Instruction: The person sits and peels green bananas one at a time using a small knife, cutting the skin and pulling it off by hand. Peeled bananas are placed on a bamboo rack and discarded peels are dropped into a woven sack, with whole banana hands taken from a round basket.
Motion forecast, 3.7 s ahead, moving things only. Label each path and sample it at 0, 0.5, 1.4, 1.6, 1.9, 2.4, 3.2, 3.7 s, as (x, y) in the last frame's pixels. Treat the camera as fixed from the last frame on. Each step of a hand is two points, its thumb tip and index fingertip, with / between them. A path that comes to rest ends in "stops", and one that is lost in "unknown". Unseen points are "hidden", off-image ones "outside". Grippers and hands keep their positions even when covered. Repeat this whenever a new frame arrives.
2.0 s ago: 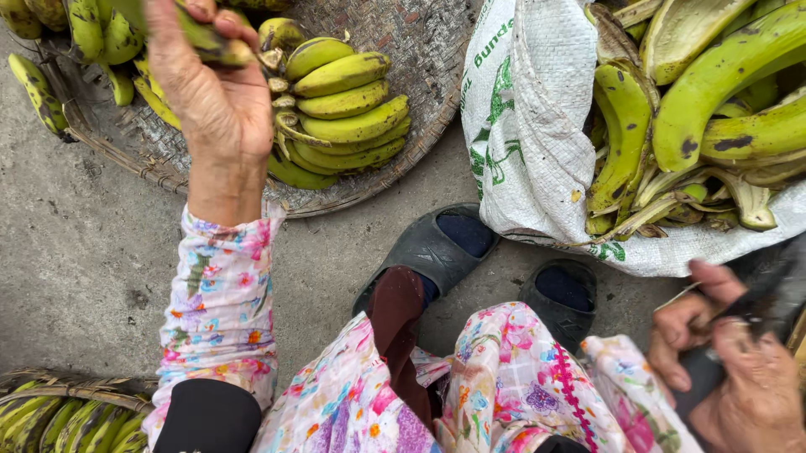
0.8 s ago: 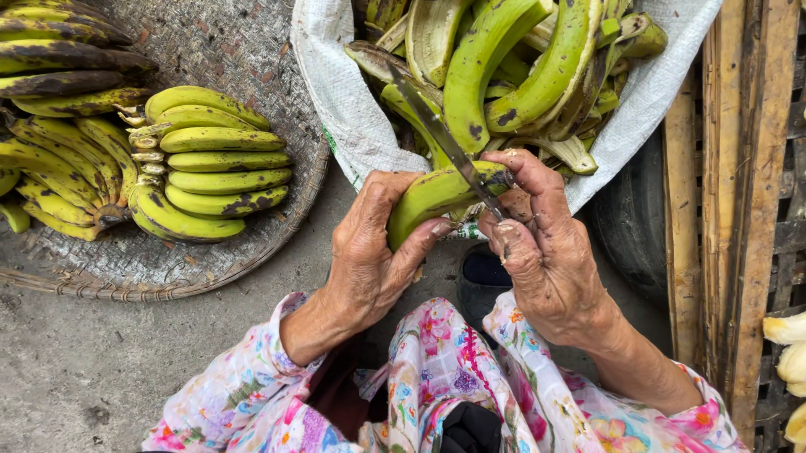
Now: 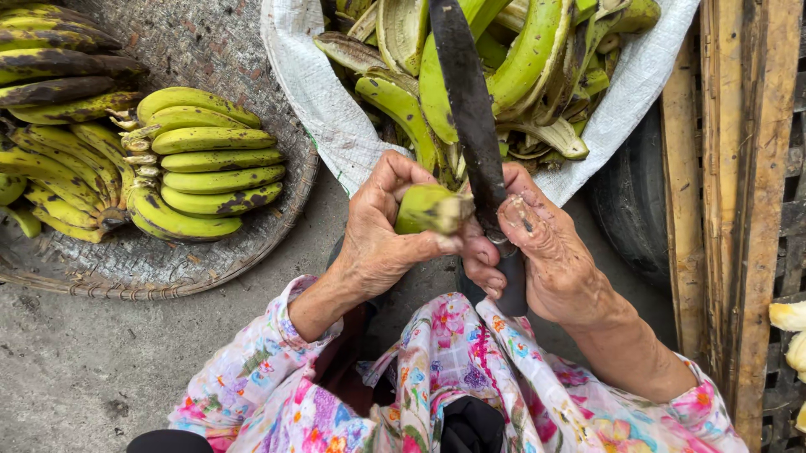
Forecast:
dark-bladed knife: (472, 113) (671, 121) (504, 108) (569, 124) (619, 109) (519, 162) (405, 222) (397, 215)
banana: (428, 209) (211, 101) (428, 171) (430, 172) (418, 163) (360, 140) (354, 153) (384, 179)
green banana peel: hidden hidden hidden hidden (495, 171) (494, 31) stops
left hand: (454, 239)/(426, 183) (151, 89)/(221, 66) (460, 204)/(444, 144) (466, 213)/(426, 132) (443, 188)/(437, 120) (255, 92)/(316, 57) (229, 105)/(322, 86) (295, 98)/(367, 123)
right hand: (516, 201)/(479, 192) (654, 166)/(606, 143) (473, 185)/(479, 172) (490, 199)/(503, 173) (552, 180)/(545, 143) (549, 175)/(552, 124) (467, 248)/(461, 220) (454, 241)/(461, 216)

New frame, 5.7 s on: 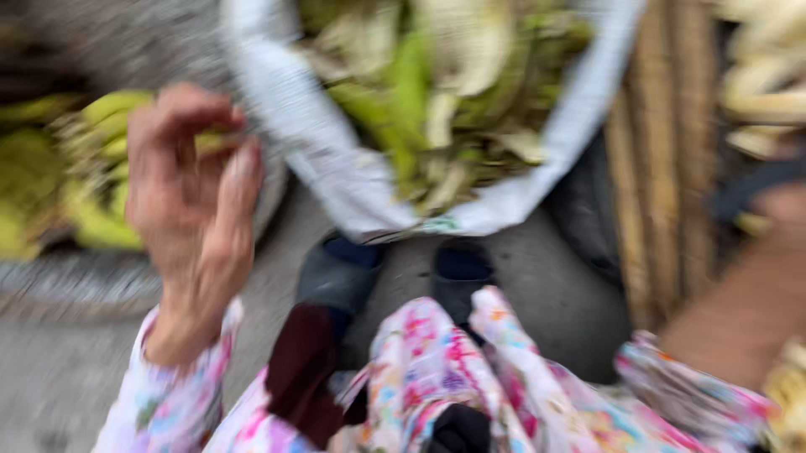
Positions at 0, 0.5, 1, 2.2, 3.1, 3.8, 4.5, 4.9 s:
dark-bladed knife: (756, 186) (665, 189) (568, 192) (460, 136) (441, 134) (533, 111) (440, 164) (391, 192)
banana: hidden (161, 152) outside (412, 220) (411, 155) (417, 158) (371, 147) (279, 126)
green banana peel: hidden hidden hidden hidden hidden (465, 151) (550, 42) (500, 62)
left hand: (256, 147)/(219, 108) (210, 159)/(203, 106) outside (454, 233)/(409, 181) (401, 152)/(399, 110) (442, 197)/(406, 119) (336, 103)/(364, 58) (207, 89)/(210, 59)

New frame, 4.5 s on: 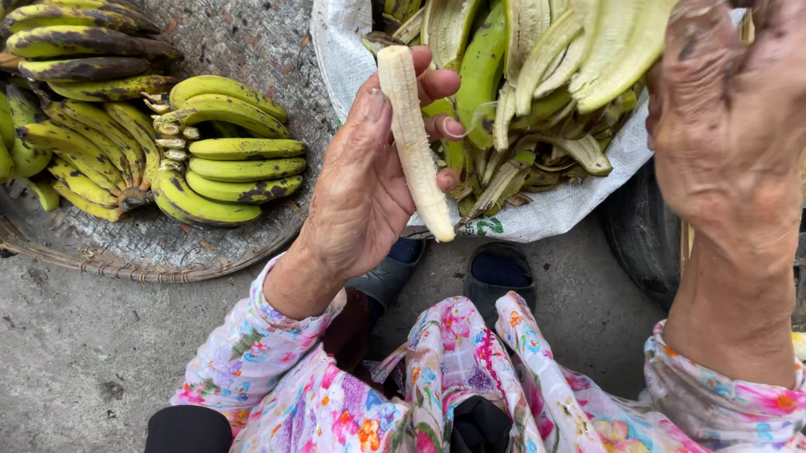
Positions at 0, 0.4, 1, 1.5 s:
dark-bladed knife: (482, 166) (431, 190) (399, 216) (396, 207)
banana: (414, 145) (333, 119) (346, 138) (393, 169)
green banana peel: (611, 50) (552, 69) stops
left hand: (385, 102)/(418, 59) (274, 82)/(280, 55) (279, 104)/(291, 77) (341, 106)/(363, 85)
right hand: (691, 60)/(697, 38) (485, 247)/(465, 206) (459, 248)/(449, 217) (458, 247)/(460, 217)

